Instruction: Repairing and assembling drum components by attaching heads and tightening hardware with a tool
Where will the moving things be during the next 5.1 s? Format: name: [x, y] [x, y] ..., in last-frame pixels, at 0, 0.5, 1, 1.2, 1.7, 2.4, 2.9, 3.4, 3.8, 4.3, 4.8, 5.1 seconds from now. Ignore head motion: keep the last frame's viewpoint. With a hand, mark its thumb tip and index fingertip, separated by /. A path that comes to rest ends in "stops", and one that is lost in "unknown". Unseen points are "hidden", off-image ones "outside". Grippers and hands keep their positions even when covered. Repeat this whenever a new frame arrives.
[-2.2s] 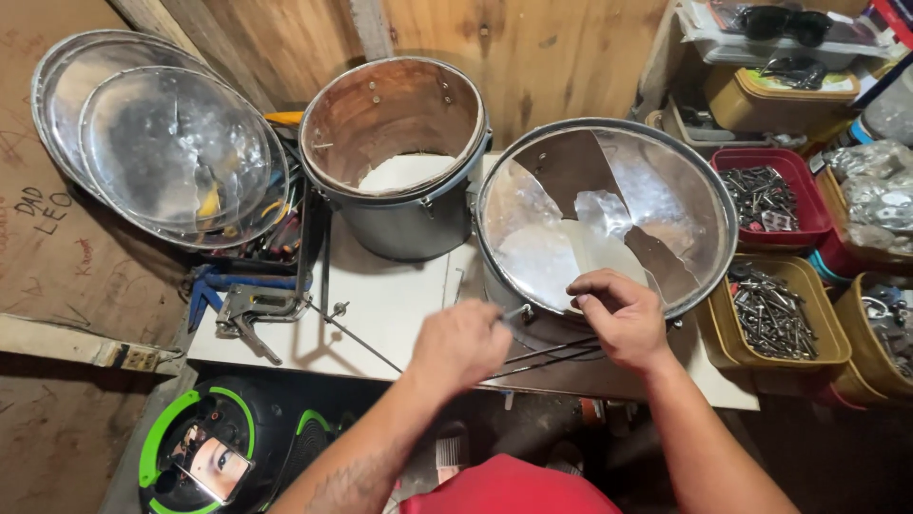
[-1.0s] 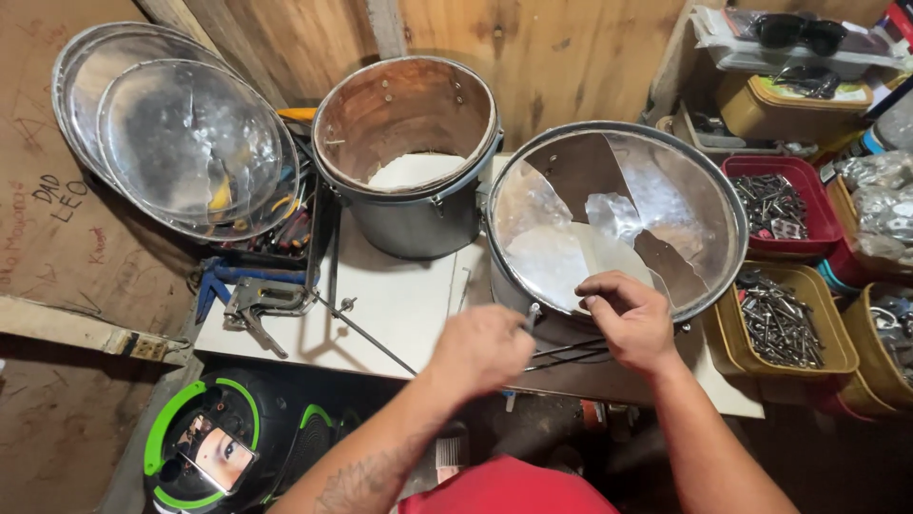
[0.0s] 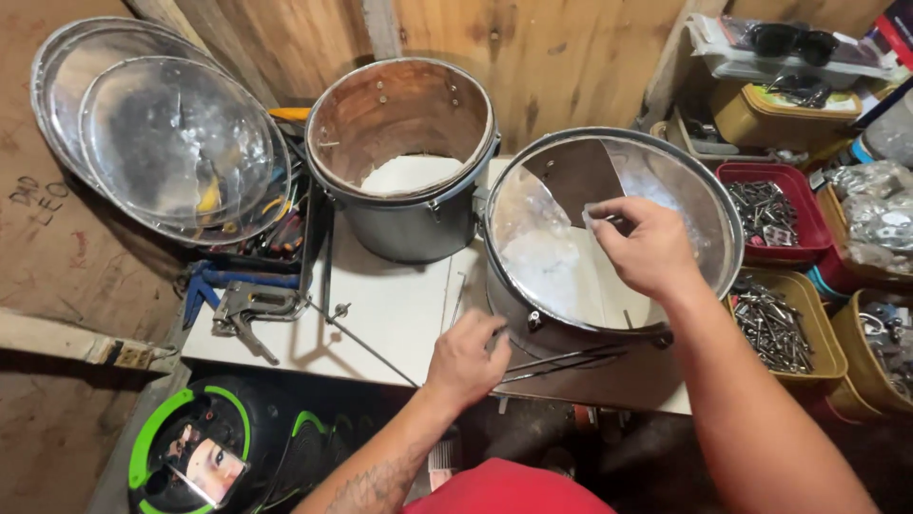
metal tension bolt: hidden hidden hidden hidden hidden hidden [733, 194] [626, 275] [625, 281] stops
left hand: [505, 339]/[506, 327] [508, 347]/[504, 342] [505, 333]/[498, 337] [505, 332]/[496, 335] [507, 331]/[498, 331] [509, 316]/[507, 299] [535, 319]/[532, 318] [532, 318]/[534, 311] [541, 324]/[536, 311] [543, 318]/[530, 312] [551, 322]/[529, 311] [536, 318]/[534, 310]
right hand: [598, 224]/[592, 210] [582, 234]/[578, 233] [544, 203]/[542, 201] [534, 199]/[532, 195] [529, 205]/[525, 198] [586, 226]/[584, 213] [727, 202]/[722, 165] [620, 283]/[612, 261] [626, 300]/[612, 267] stops

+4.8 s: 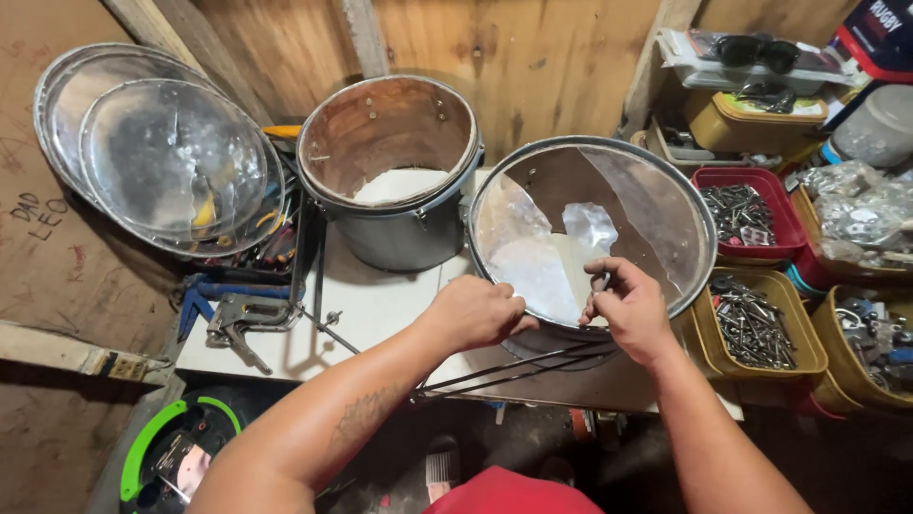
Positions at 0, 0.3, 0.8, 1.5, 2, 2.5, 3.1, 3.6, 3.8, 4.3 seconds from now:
left hand: [530, 321]/[510, 311] [518, 318]/[516, 310] [519, 335]/[520, 311] [522, 326]/[523, 309] [524, 329]/[522, 308] [519, 333]/[507, 323] [518, 326]/[519, 324] [513, 326]/[513, 316] [516, 326]/[515, 312] [519, 318]/[517, 310]
right hand: [603, 300]/[588, 269] [602, 301]/[587, 269] [602, 301]/[587, 269] [602, 301]/[587, 269] [602, 299]/[587, 269] [603, 295]/[594, 271] [516, 311]/[524, 295] [519, 311]/[516, 305] [520, 311]/[516, 306] [520, 304]/[519, 294]

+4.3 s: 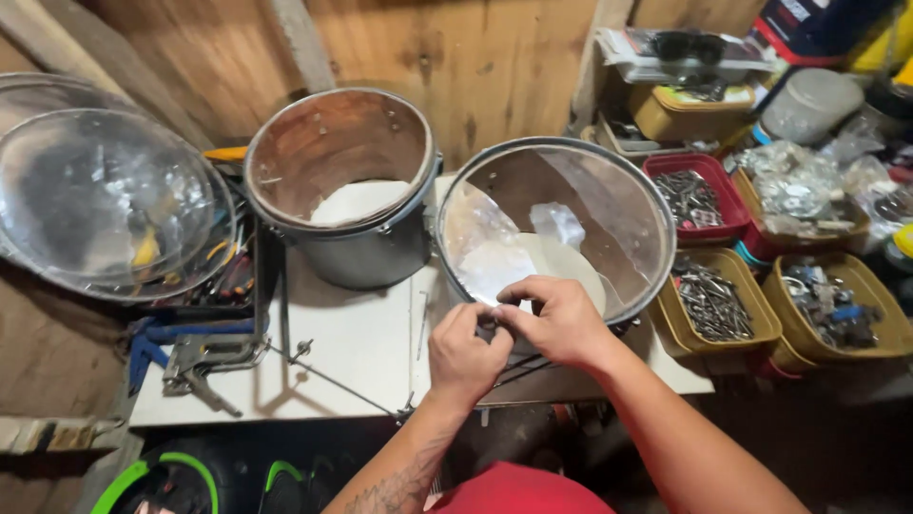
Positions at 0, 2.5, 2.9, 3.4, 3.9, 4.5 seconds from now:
small metal wrench: [486, 320] hidden [436, 307] [630, 324] [630, 316] [628, 309]
left hand: [498, 327]/[495, 320] [439, 305]/[427, 304] [441, 317]/[443, 302] [608, 330]/[605, 325] [604, 315]/[601, 315] [611, 294]/[608, 302]
right hand: [498, 313]/[495, 303] [656, 421]/[664, 448] [650, 335]/[651, 320] [654, 337]/[655, 316] [650, 335]/[647, 318] [649, 334]/[647, 319]

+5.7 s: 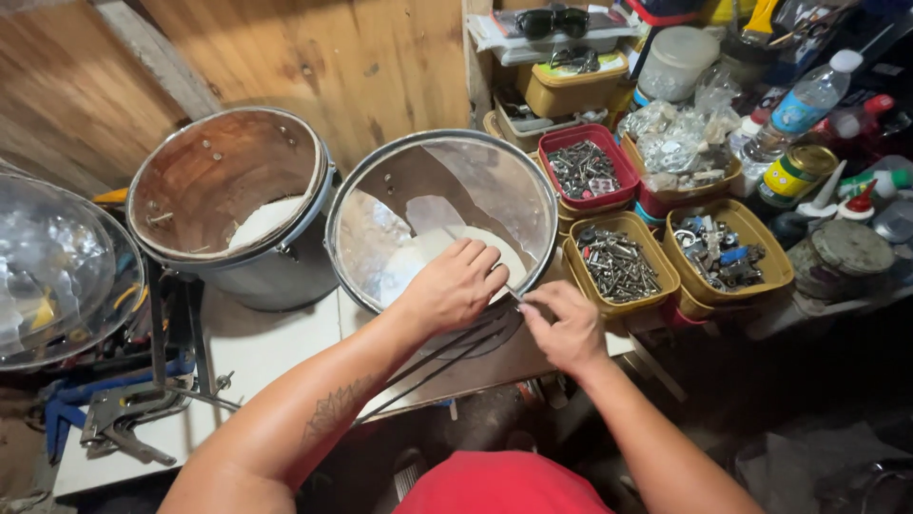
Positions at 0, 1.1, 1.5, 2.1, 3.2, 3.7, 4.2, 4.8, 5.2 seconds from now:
small metal wrench: [514, 294] [516, 280] [510, 305] [511, 305] [526, 310] [551, 306] [518, 276] [506, 320] [541, 299]
left hand: [495, 281]/[496, 279] [485, 308]/[492, 287] [483, 328]/[494, 314] [489, 336]/[498, 316] [512, 364]/[519, 322] [614, 349]/[607, 351] [506, 221]/[505, 211] [484, 358]/[474, 358] [578, 375]/[558, 350]
right hand: [525, 305]/[526, 297] [536, 311]/[536, 301] [531, 307]/[527, 298] [531, 312]/[527, 297] [541, 319]/[535, 296] [556, 375]/[546, 357] [559, 356]/[554, 342] [525, 307]/[533, 292] [539, 314]/[538, 295]

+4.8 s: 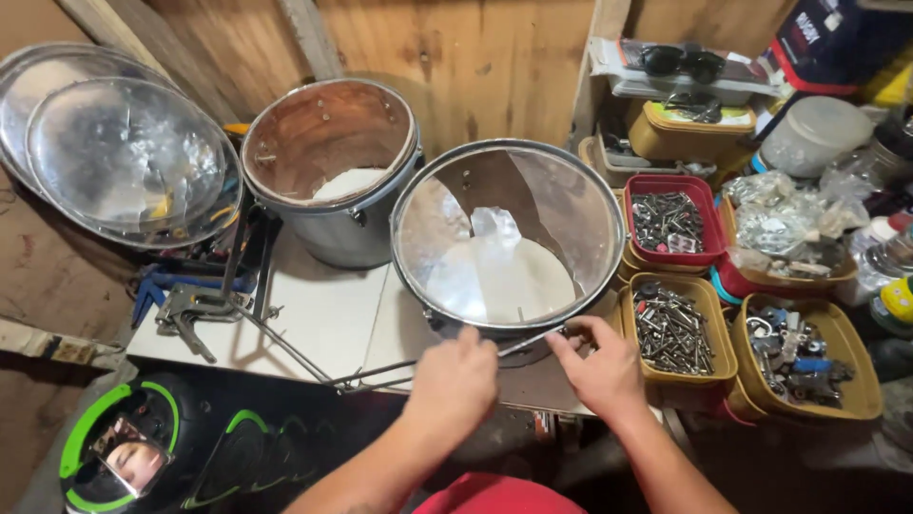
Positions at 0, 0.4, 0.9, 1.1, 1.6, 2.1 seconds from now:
large drum with torn clear head: [508, 246] [508, 246] [502, 244] [490, 269] [475, 300] [415, 330]
small open drum shell: [332, 168] [332, 168] [332, 168] [337, 166] [380, 156] [399, 152]
metal rod drum carrier frame: [340, 384] [340, 384] [325, 382] [296, 386] [273, 351] [240, 319]
small metal wrench: [528, 341] [572, 333] hidden hidden hidden hidden
left hand: [494, 370]/[484, 365] [579, 421]/[568, 388] [432, 369]/[413, 358] [406, 393]/[386, 378] [361, 379]/[356, 367] [301, 339]/[282, 353]
right hand: [551, 335]/[565, 323] [564, 347]/[571, 328] [576, 357]/[566, 328] [567, 406]/[537, 372] [510, 429]/[484, 409] [381, 454]/[379, 441]

